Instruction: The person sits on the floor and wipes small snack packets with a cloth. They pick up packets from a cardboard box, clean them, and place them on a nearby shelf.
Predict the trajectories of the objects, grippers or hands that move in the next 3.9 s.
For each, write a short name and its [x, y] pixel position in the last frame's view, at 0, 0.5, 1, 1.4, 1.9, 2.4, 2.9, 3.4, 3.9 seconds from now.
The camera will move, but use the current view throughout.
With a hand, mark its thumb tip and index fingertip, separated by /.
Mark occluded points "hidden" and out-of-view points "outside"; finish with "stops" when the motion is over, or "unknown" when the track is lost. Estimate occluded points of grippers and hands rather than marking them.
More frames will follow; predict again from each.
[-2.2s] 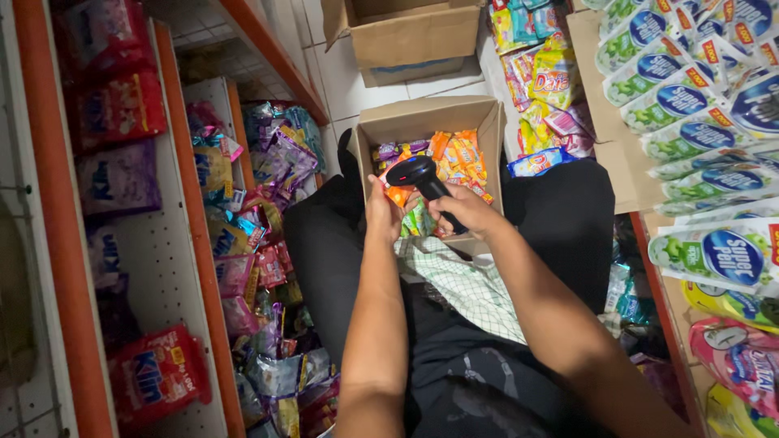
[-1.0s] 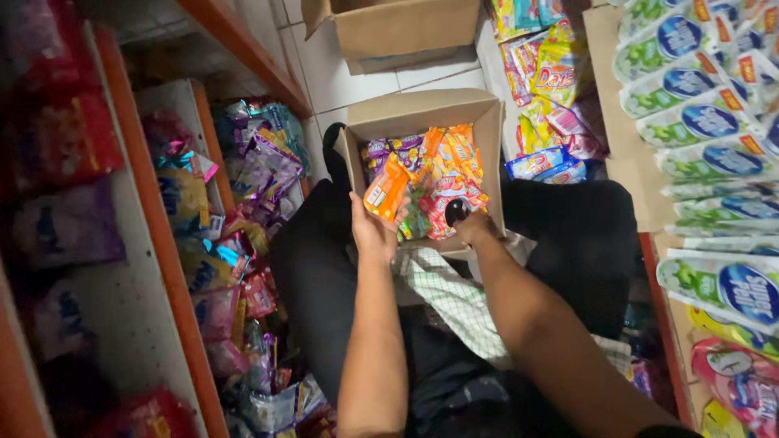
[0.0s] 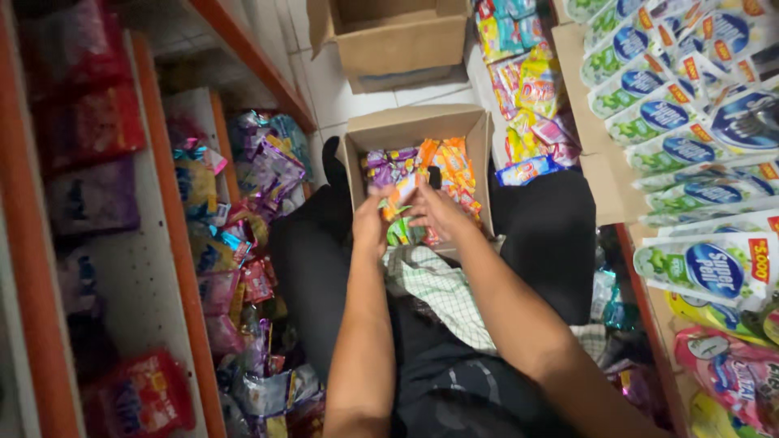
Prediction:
orange Jelita packet: [400, 196] [385, 194] [171, 295] hidden hidden hidden hidden hidden hidden
left hand: [378, 192]/[391, 189] [377, 209]/[376, 198] [175, 318]/[187, 300] unknown
right hand: [421, 182]/[407, 195] [397, 191]/[389, 175] [215, 248]/[207, 241] unknown

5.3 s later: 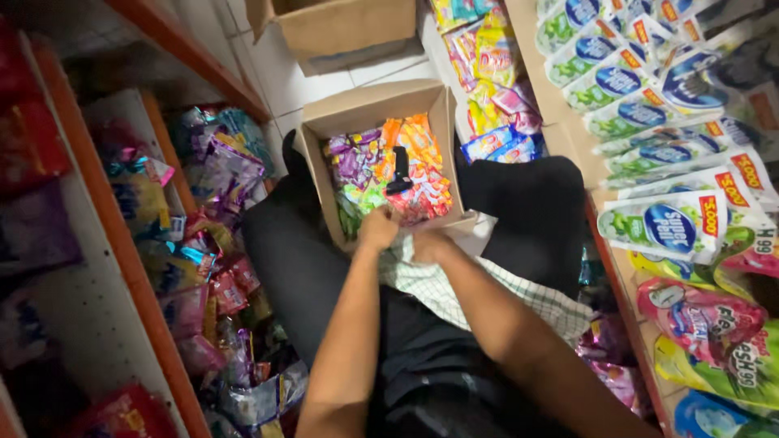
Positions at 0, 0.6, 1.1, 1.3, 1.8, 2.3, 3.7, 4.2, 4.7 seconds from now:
orange Jelita packet: hidden hidden hidden hidden [393, 183] [384, 178] [404, 207] [399, 209] [384, 203]
white checkered cloth: [428, 280] [434, 296] [422, 287] [420, 280] [419, 270] [433, 287] [434, 269] [436, 271] [428, 266]
left hand: [398, 212]/[391, 214] [383, 209]/[381, 213] [389, 194]/[387, 189] [388, 181]/[392, 177] [397, 192]/[388, 194] [390, 180]/[390, 178] [387, 218]/[390, 213] [410, 226]/[408, 210] [382, 202]/[380, 193]
right hand: [411, 258]/[416, 246] [402, 249]/[404, 244] [389, 218]/[395, 217] [395, 218]/[401, 218] [397, 220]/[402, 219] [396, 218]/[400, 215] [409, 190]/[400, 184] [412, 189]/[411, 183] [409, 191]/[408, 183]

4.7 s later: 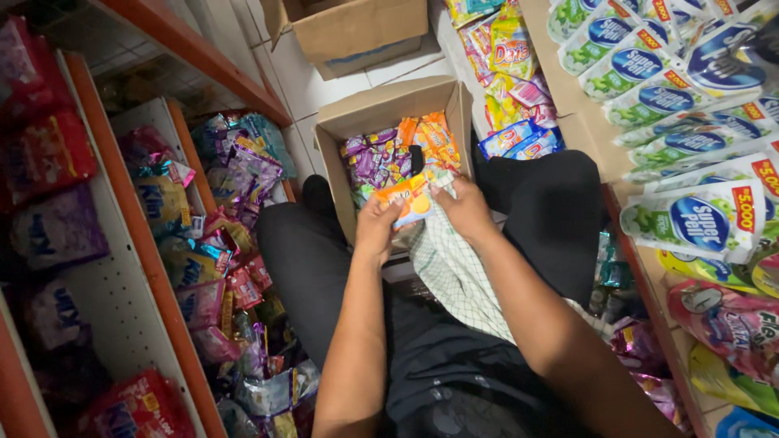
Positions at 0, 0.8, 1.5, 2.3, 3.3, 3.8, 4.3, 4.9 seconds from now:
orange Jelita packet: [407, 201] [412, 205] [413, 202] [406, 206] [421, 211] [421, 214] [424, 220] [425, 222]
left hand: [404, 200]/[402, 190] [415, 206]/[411, 191] [413, 203]/[409, 189] [410, 205]/[406, 189] [425, 213]/[424, 200] stops
right hand: [433, 187]/[432, 179] [430, 185]/[425, 184] [442, 177]/[437, 176] [418, 203]/[419, 198] [424, 191]/[424, 191] stops

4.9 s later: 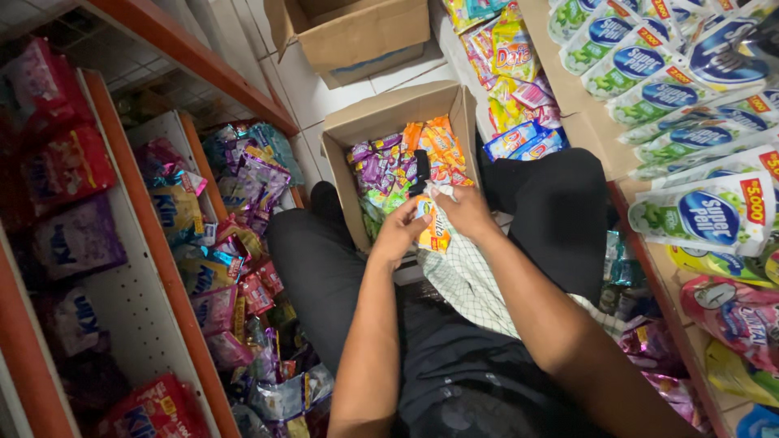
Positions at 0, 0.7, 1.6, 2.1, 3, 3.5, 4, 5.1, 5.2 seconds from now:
orange Jelita packet: [432, 226] [433, 234] [422, 222] [421, 217] [420, 218] [420, 220] [428, 221] [405, 212] [404, 208]
left hand: [430, 217]/[431, 200] [434, 224]/[430, 202] [423, 212]/[416, 203] [418, 210]/[414, 202] [405, 203]/[410, 201] [409, 205]/[413, 203] [415, 208]/[419, 205] [393, 200]/[403, 188] [389, 200]/[398, 187]
right hand: [433, 194]/[432, 195] [431, 202]/[429, 198] [430, 197]/[428, 194] [430, 199]/[428, 196] [434, 202]/[434, 197] [428, 210]/[430, 205] [428, 207]/[432, 201] [421, 210]/[427, 206] [422, 213]/[431, 212]

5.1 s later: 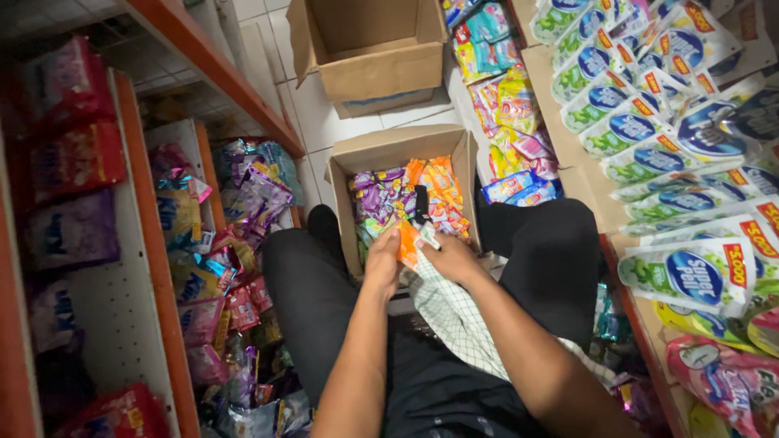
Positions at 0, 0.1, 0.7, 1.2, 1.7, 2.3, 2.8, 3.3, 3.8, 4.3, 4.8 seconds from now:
orange Jelita packet: [405, 242] [404, 238] [407, 240] [399, 241] [407, 237] [421, 252] [426, 261] [424, 260] [429, 269] [429, 275] [397, 241]
white checkered cloth: [455, 313] [454, 310] [453, 303] [457, 311] [455, 308] [456, 308] [459, 307] [459, 308] [461, 311] [463, 313] [461, 329]
left hand: [395, 229]/[405, 218] [391, 228]/[400, 218] [401, 231]/[398, 217] [398, 232]/[392, 223] [410, 235]/[412, 226] [426, 250]/[429, 240] [434, 259]/[436, 249] [433, 256]/[435, 245] [435, 267]/[441, 258] [438, 272]/[441, 266] [388, 232]/[399, 230]
right hand: [421, 242]/[426, 239] [421, 245]/[430, 245] [435, 227]/[436, 226] [423, 238]/[425, 236] [425, 236]/[426, 236] [435, 225]/[434, 230] [438, 222]/[439, 230] [436, 225]/[438, 231] [432, 233]/[435, 238] [430, 234]/[435, 240] [404, 267]/[406, 239]

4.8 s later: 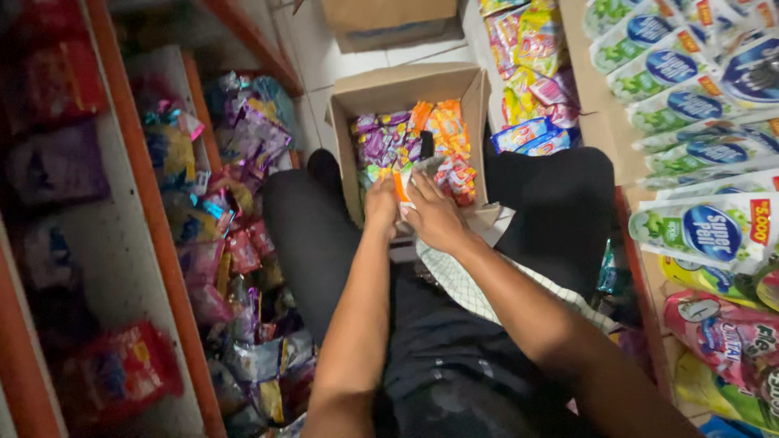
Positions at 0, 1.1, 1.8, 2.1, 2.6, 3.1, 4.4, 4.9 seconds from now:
orange Jelita packet: [400, 187] [411, 188] [402, 185] [390, 187] [424, 199] [418, 189] [421, 181] [408, 171]
white checkered cloth: [463, 277] [451, 274] [449, 257] [447, 257] [458, 252] [453, 250] [451, 247] [446, 253]
left hand: [391, 178]/[403, 177] [402, 183]/[414, 183] [404, 177]/[406, 171] [389, 174]/[391, 167] [437, 203]/[435, 194] [427, 193]/[427, 189] [425, 193]/[424, 187] [412, 177]/[418, 177]
right hand: [407, 214]/[410, 185] [414, 208]/[412, 197] [424, 185]/[425, 191] [414, 197]/[412, 195] [447, 172]/[447, 169] [448, 166]/[448, 168] [440, 173]/[446, 166] [428, 173]/[429, 172]

